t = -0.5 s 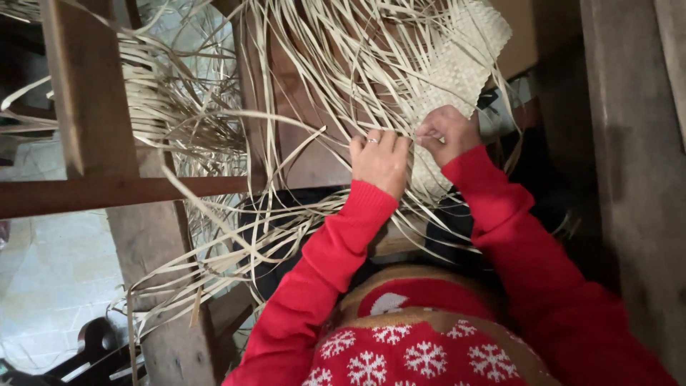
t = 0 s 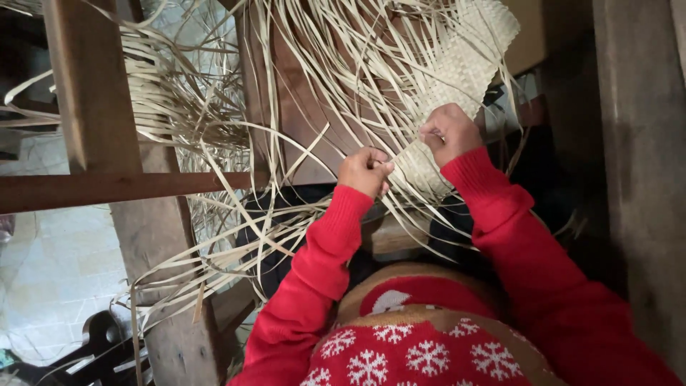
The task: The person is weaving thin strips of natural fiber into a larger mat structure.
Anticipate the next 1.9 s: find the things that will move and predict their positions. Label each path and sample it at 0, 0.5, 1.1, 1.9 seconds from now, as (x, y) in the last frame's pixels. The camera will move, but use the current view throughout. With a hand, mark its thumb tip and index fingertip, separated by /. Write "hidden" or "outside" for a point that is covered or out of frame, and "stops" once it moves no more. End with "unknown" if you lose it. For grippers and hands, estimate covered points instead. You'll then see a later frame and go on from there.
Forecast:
thin pale fiber strip: (406, 149) (387, 156) (386, 157) (409, 160)
right hand: (424, 136)/(422, 133) (389, 154)/(392, 149) (383, 155)/(385, 154) (422, 172)/(436, 174)

